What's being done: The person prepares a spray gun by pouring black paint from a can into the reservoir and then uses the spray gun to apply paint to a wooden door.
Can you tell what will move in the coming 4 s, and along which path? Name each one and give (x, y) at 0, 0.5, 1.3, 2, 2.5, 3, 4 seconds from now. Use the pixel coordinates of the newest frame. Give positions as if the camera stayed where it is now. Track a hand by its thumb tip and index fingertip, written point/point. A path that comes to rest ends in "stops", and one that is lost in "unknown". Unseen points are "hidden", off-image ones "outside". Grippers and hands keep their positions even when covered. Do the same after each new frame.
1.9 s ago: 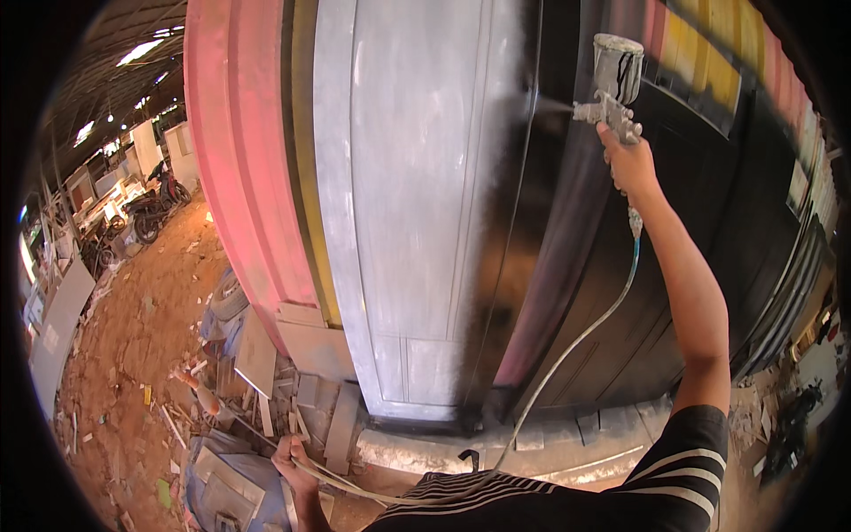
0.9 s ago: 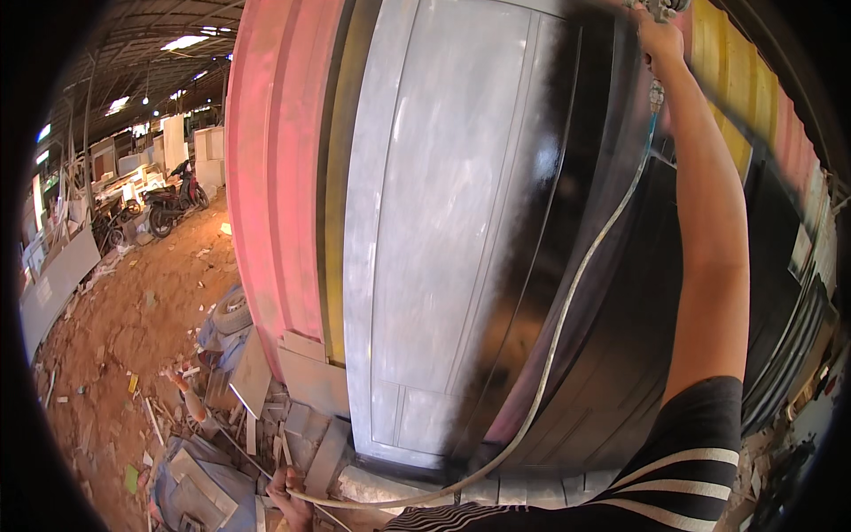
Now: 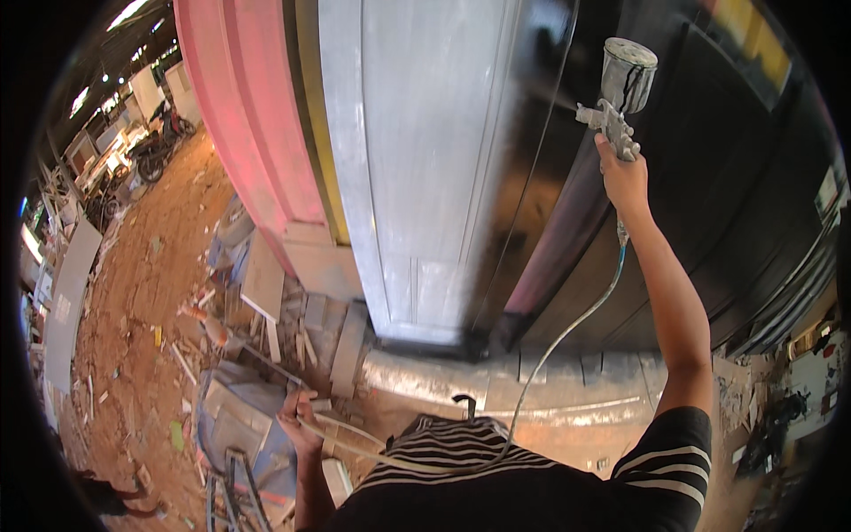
metal spray gun with paint cup: (614, 109) (540, 254) (487, 337) (473, 351) (498, 309) (566, 196) hidden
pale air hose: (519, 406) (497, 450) (437, 431) (432, 434) (436, 444) (455, 419) (577, 310)
left hand: (307, 398)/(313, 399) (323, 437)/(327, 443) (331, 468)/(334, 481) (344, 469)/(348, 483) (323, 452)/(329, 461) (282, 403)/(290, 405) (292, 400)/(306, 398)
right hand: (600, 136)/(604, 158) (527, 280)/(531, 280) (475, 350)/(478, 354) (464, 361)/(466, 365) (486, 325)/(488, 336) (551, 226)/(553, 223) unknown

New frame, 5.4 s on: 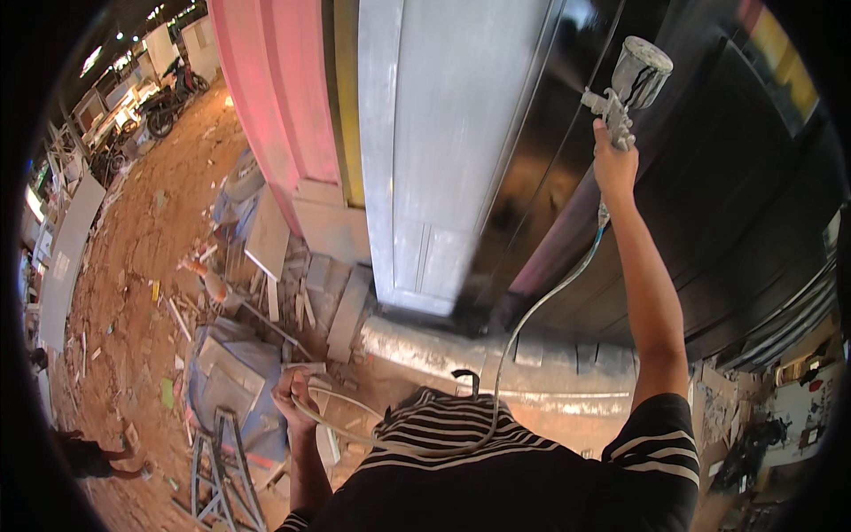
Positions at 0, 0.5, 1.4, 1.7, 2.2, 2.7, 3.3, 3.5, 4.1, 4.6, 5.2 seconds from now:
metal spray gun with paint cup: (622, 97) (532, 229) (472, 312) (466, 324) (485, 289) (566, 165) outside hidden hidden outside (541, 180)
pale air hose: (496, 406) (491, 434) (444, 417) (433, 413) (438, 414) (459, 394) (570, 299) (594, 272) (576, 208) (520, 326) (487, 416)
left hand: (298, 376)/(304, 375) (314, 404)/(320, 410) (353, 451)/(354, 461) (356, 448)/(358, 459) (336, 435)/(340, 443) (302, 375)/(306, 381) (318, 365)/(328, 365) (317, 364)/(327, 373) (316, 370)/(324, 370) (319, 370)/(320, 381) (324, 381)/(328, 388)
right hand: (599, 121)/(599, 136) (515, 252)/(519, 255) (460, 324)/(464, 330) (453, 332)/(458, 338) (471, 301)/(474, 305) (548, 194)/(551, 192) outside unknown

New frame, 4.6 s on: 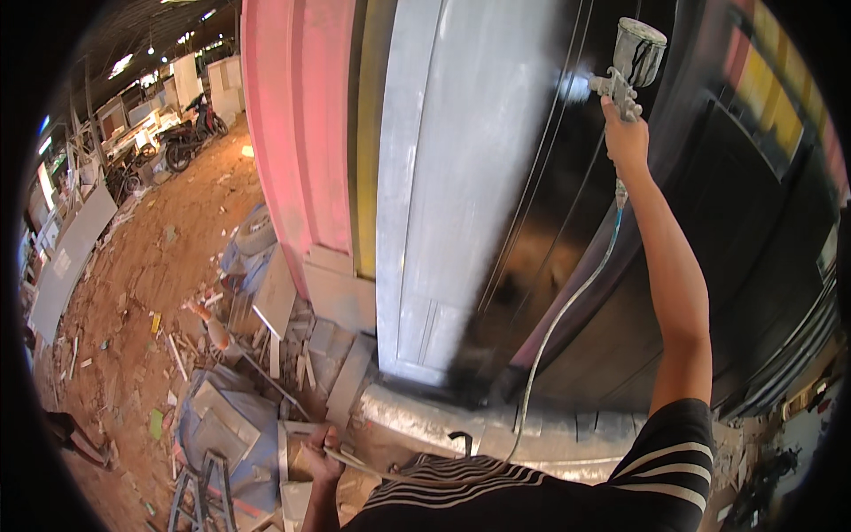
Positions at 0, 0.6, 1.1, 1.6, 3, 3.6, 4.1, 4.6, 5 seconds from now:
metal spray gun with paint cup: (625, 77) (544, 265) (497, 339) (469, 377) (534, 263) (636, 80) outside hidden (617, 57)
pale air hose: (525, 399) (492, 479) (454, 483) (443, 481) (458, 469) (534, 417) (581, 356) (554, 331) (527, 411)
left hand: (334, 432)/(332, 442) (337, 442)/(339, 449) (353, 488)/(354, 494) (375, 527)/outside (322, 460)/(325, 464) (299, 451)/(305, 449) (304, 447)/(316, 447) (309, 443)/(319, 443) (317, 443)/(323, 443)
right hand: (605, 100)/(609, 115) (529, 290)/(534, 288) (483, 357)/(487, 360) (456, 388)/(460, 391) (520, 289)/(521, 299) (616, 104)/(620, 130) outside unknown

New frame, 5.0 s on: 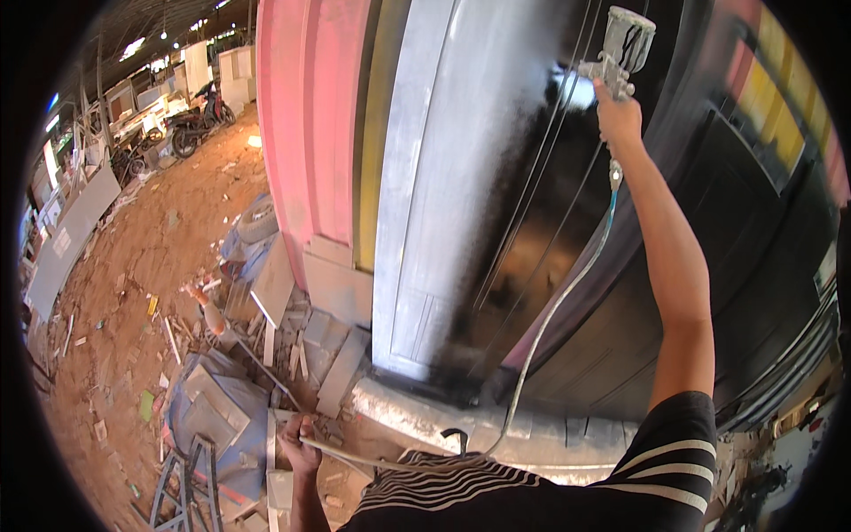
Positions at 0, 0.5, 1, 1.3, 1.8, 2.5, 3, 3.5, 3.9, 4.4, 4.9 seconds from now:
metal spray gun with paint cup: (617, 61) (526, 242) (466, 327) (449, 354) (435, 382) (463, 325) (541, 160) outside hidden (630, 55) (536, 274)
pale air hose: (517, 392) (461, 461) (429, 469) (422, 458) (409, 464) (422, 456) (472, 393) (541, 342) (545, 306) (531, 404) (479, 462)
left hand: (306, 420)/(312, 422) (309, 442)/(312, 447) (322, 481)/(324, 488) (339, 495)/(341, 502) (357, 514)/(359, 522) (332, 485)/(335, 488) (329, 433)/(331, 436) (339, 430)/(343, 430) (338, 439)/(344, 434) (333, 432)/(334, 434) (348, 438)/(347, 439)
right hand: (595, 81)/(602, 110) (509, 267)/(513, 271) (454, 343)/(458, 350) (436, 366)/(441, 373) (424, 390)/(428, 397) (449, 344)/(453, 345) (525, 190)/(527, 201) outside/(614, 18) outside (606, 73)/(611, 103) (522, 298)/(529, 302)

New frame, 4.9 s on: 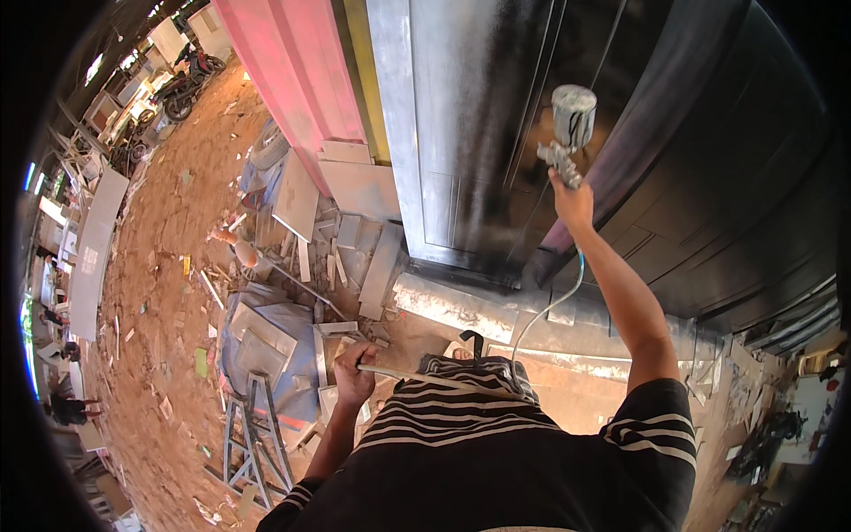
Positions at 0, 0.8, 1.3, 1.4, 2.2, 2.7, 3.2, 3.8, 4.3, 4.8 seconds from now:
metal spray gun with paint cup: (566, 142) (685, 7) (598, 137) (577, 173) (516, 293) (483, 352) (466, 359) (453, 353) (449, 255) (482, 95)
pale air hose: (513, 366) (557, 314) (498, 345) (496, 353) (446, 385) (433, 410) (368, 444) (393, 402) (379, 333) (399, 294)
left hand: (372, 350)/(373, 350) (382, 341)/(383, 343) (364, 365)/(366, 368) (360, 383)/(361, 385) (393, 432)/(392, 425) (408, 449)/(406, 441) (406, 409)/(408, 406) (447, 395)/(444, 391) (420, 332)/(419, 326) (289, 303)/(297, 305)
right hand: (553, 170)/(562, 175) (663, 16)/(664, 36) (578, 161)/(579, 165) (559, 197)/(561, 202) (500, 318)/(499, 304) (467, 371)/(469, 353) (452, 383)/(455, 358) (441, 384)/(436, 373) (432, 284)/(431, 282) (462, 125)/(468, 129)

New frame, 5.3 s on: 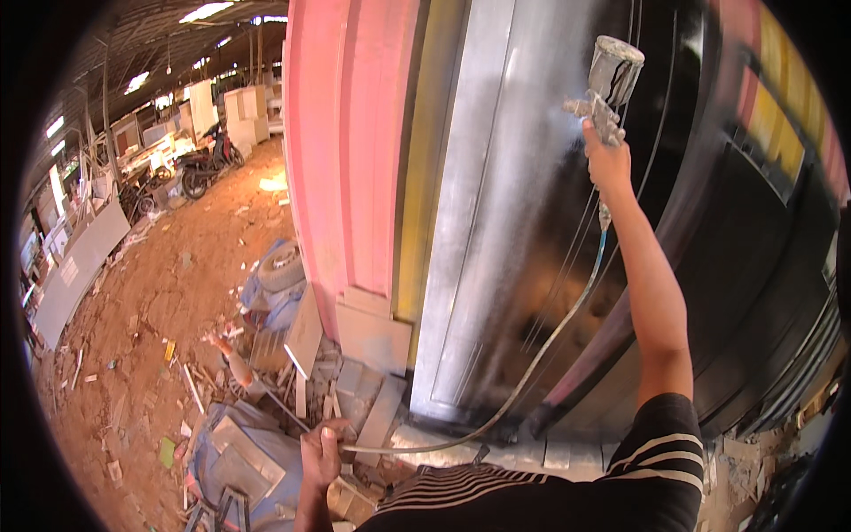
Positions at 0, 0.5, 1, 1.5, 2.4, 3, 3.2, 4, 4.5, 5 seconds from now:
metal spray gun with paint cup: (605, 100) outside outside (529, 210) (454, 390) (438, 421) (441, 414) (497, 276) (561, 102) outside
pale air hose: (519, 392) (540, 321) (531, 324) (491, 415) (438, 497) (433, 506) (433, 502) (454, 420) (524, 351) (548, 276)
left hand: (330, 428)/(346, 425) (353, 444)/(375, 443) (363, 433)/(380, 438) (394, 443)/(398, 452) (415, 531)/outside (412, 527)/outside (412, 525)/outside (369, 441)/(373, 454) (388, 402)/(401, 417) (412, 396)/(426, 407)
right hand: (581, 126)/(583, 144) outside (569, 10)/(580, 39) (515, 237)/(519, 248) (443, 404)/(447, 409) (428, 430)/(433, 434) (429, 424)/(433, 428) (481, 302)/(483, 309) (543, 126)/(547, 136) outside/(578, 4)

